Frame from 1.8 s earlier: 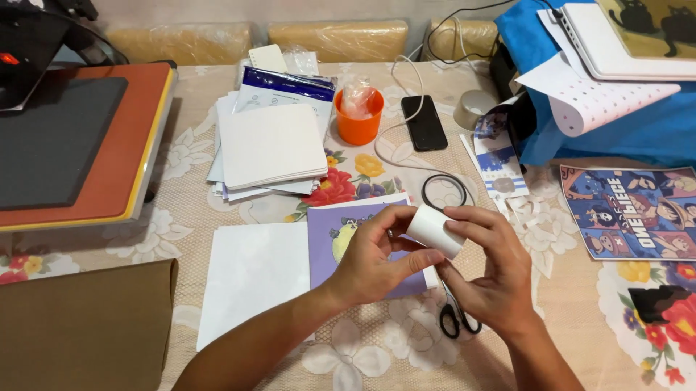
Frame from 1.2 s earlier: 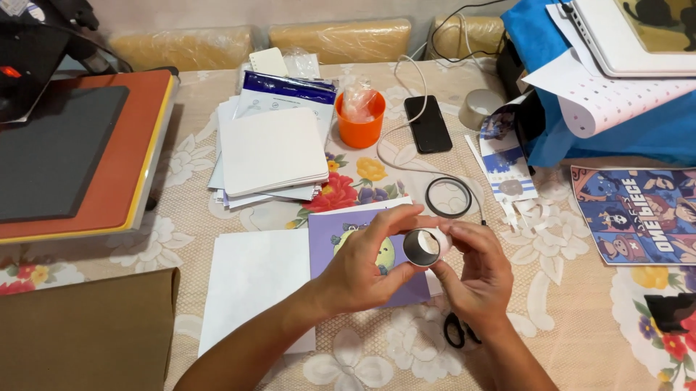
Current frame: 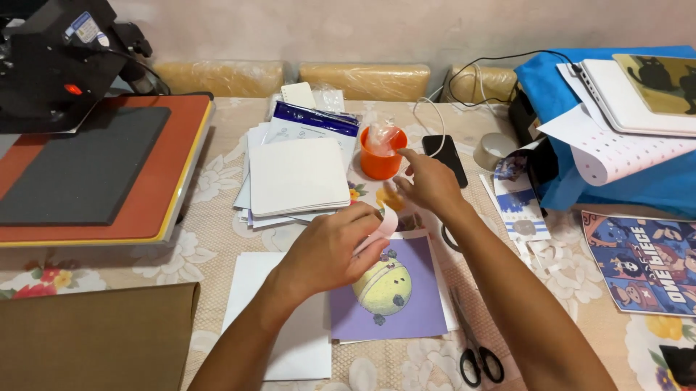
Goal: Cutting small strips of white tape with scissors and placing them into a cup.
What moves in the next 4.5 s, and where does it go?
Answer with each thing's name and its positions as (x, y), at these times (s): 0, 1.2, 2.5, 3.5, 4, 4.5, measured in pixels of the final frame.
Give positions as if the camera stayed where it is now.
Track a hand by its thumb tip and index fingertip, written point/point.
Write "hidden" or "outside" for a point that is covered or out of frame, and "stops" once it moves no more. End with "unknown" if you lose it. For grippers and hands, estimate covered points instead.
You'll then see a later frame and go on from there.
white tape roll: (377, 229) (433, 286) (447, 319) (453, 333) (467, 348) (466, 352)
orange plastic cup: (382, 154) (451, 248) (474, 285) (467, 291) (483, 303) (488, 307)
clear plastic bag of white bits: (381, 133) (453, 248) (478, 282) (478, 308) (510, 329) (525, 324)
left hand: (383, 239)/(376, 238) (425, 279)/(421, 282) (438, 305)/(438, 308) (442, 323)/(446, 319) (450, 318)/(441, 326) (449, 325)/(442, 328)
right hand: (400, 181)/(400, 151) (466, 255)/(456, 236) (500, 277)/(495, 273) (507, 333)/(464, 309) (524, 366)/(505, 345) (533, 379)/(488, 341)

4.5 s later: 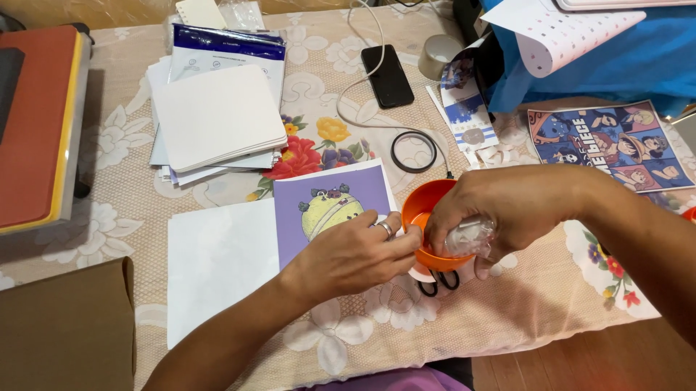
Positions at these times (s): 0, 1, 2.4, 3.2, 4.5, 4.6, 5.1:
white tape roll: (420, 272) (416, 270) (347, 190) (343, 180) (393, 232) (386, 229) (360, 205)
orange plastic cup: (437, 224) (440, 218) (356, 160) (417, 184) (517, 237) stops
clear plastic bag of white bits: (470, 236) (482, 219) (332, 46) (344, 47) stops
black-handled scissors: (437, 279) (437, 279) (437, 279) (437, 279) (426, 263) (426, 263) (461, 286)
left hand: (401, 249)/(395, 253) (393, 242)/(393, 244) (331, 187)/(319, 201) (366, 203)/(366, 194) (410, 241)/(405, 235) (401, 234)/(397, 224) (376, 207)/(371, 191)
right hand: (481, 285)/(437, 257) (475, 244)/(441, 242) (324, 43)/(333, 28) (458, 105)/(455, 90) (427, 282)/(435, 277) (434, 287)/(444, 268) (470, 314)/(478, 290)

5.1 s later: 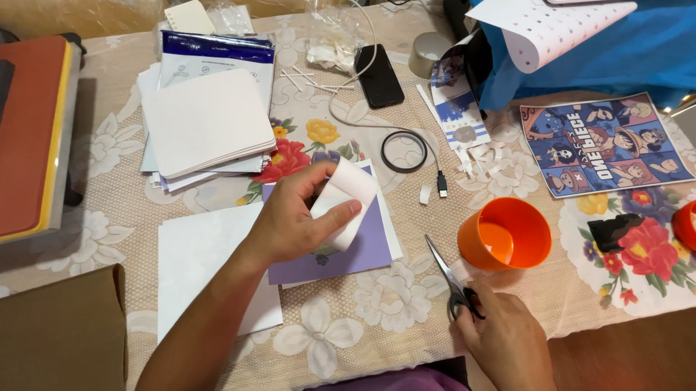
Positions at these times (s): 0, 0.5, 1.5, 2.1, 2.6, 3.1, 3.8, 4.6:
white tape roll: (341, 206) (367, 237) (374, 267) (375, 270) (379, 278) (397, 282) (413, 275) (346, 269)
black-handled scissors: (455, 285) (450, 312) (416, 303) (417, 308) (423, 317) (434, 313) (461, 275) (515, 264)
left hand: (358, 208)/(353, 192) (377, 235)/(377, 231) (393, 263)/(342, 258) (391, 269)/(343, 259) (399, 278)/(373, 282) (422, 286)/(380, 281) (437, 277)/(398, 273) (368, 296)/(365, 271)
right hand: (462, 313)/(470, 289) (447, 347)/(439, 300) (421, 333)/(401, 303) (414, 338)/(405, 309) (418, 347)/(414, 319) (427, 343)/(426, 317) (420, 297)/(443, 276) (457, 272)/(490, 254)

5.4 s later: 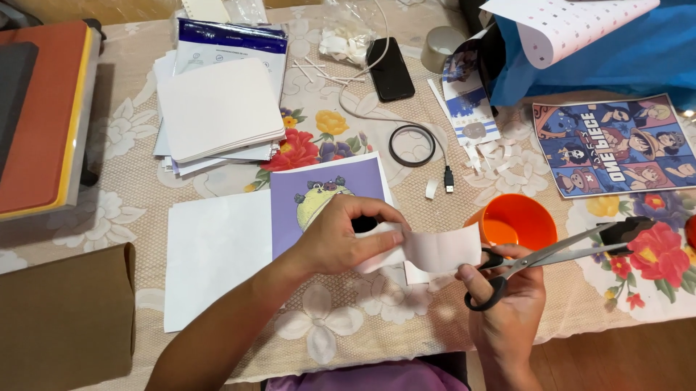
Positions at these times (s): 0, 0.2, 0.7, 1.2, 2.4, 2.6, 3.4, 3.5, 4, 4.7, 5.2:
white tape roll: (372, 239) (375, 243) (346, 226) (359, 242) (362, 245) (361, 246) (365, 241) (370, 245) (375, 256) stops
black-handled scissors: (524, 263) (523, 266) (440, 312) (441, 304) (441, 304) (440, 305) (426, 308) (422, 309) (422, 308) stops
left hand: (400, 235)/(407, 229) (412, 250)/(411, 233) (385, 230)/(380, 215) (400, 249)/(395, 238) (401, 252)/(397, 239) (401, 253)/(397, 243) (388, 239)/(399, 221) (396, 246)/(402, 223) (402, 259)/(394, 235) stops
right hand: (465, 272)/(497, 251) (467, 267)/(502, 251) (446, 352)/(422, 311) (435, 341)/(419, 303) (423, 338)/(427, 310) (422, 339)/(426, 311) (422, 343)/(409, 314) (415, 348)/(405, 318) (414, 341)/(405, 311) (408, 337)/(409, 315) (406, 335)/(414, 314)

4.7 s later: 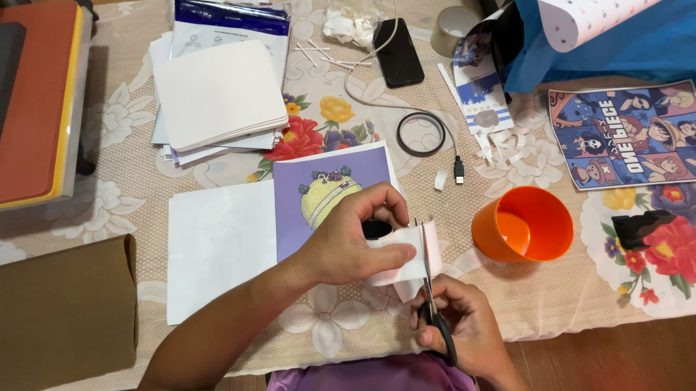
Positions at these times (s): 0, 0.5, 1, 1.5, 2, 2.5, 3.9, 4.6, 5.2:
white tape roll: (384, 250) (386, 253) (399, 266) (395, 263) (383, 245) (369, 236) (379, 249) (381, 248) (405, 263)
black-handled scissors: (431, 301) (430, 298) (471, 274) (535, 272) (548, 278) (438, 327) (444, 306) (450, 303) (494, 271)
left hand: (411, 252)/(403, 226) (411, 257)/(404, 230) (426, 272)/(414, 246) (420, 289)/(413, 269) (420, 255)/(421, 247) (402, 241)/(401, 233) (416, 257)/(418, 250) (417, 258)/(417, 250) (414, 287)/(429, 257)
right hand: (417, 334)/(418, 311) (415, 331)/(423, 309) (426, 287)/(447, 265) (469, 271)/(505, 258) (485, 279)/(518, 259) (433, 373)/(417, 329) (425, 346)/(427, 316) (430, 338)/(434, 313) (456, 273)/(458, 296)

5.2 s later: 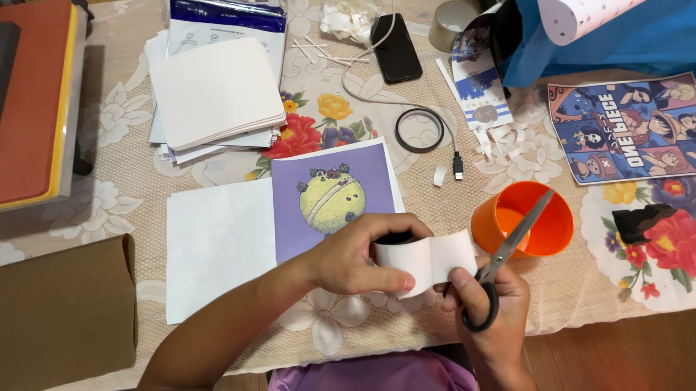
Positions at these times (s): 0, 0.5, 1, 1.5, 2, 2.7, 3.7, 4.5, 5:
white tape roll: (402, 258) (384, 247) (389, 245) (399, 242) (372, 258) (387, 269) (381, 276) stops
black-handled scissors: (493, 266) (542, 277) (591, 301) (591, 295) (551, 278) (500, 281) (438, 323) (431, 317) (430, 317)
left hand: (411, 283)/(427, 253) (429, 276)/(407, 250) (403, 289)/(412, 228) (406, 279)/(417, 238) (385, 281)/(380, 266) (415, 278)/(404, 273) (411, 292)/(380, 291) (408, 289)/(380, 289) (405, 295)/(372, 291)
right hand: (454, 268)/(457, 291) (491, 275)/(489, 281) (543, 281)/(546, 306) (537, 283)/(538, 290) (507, 276)/(504, 287) (476, 315)/(456, 290) (427, 376)/(418, 352) (411, 362)/(420, 350) (409, 363)/(420, 348)

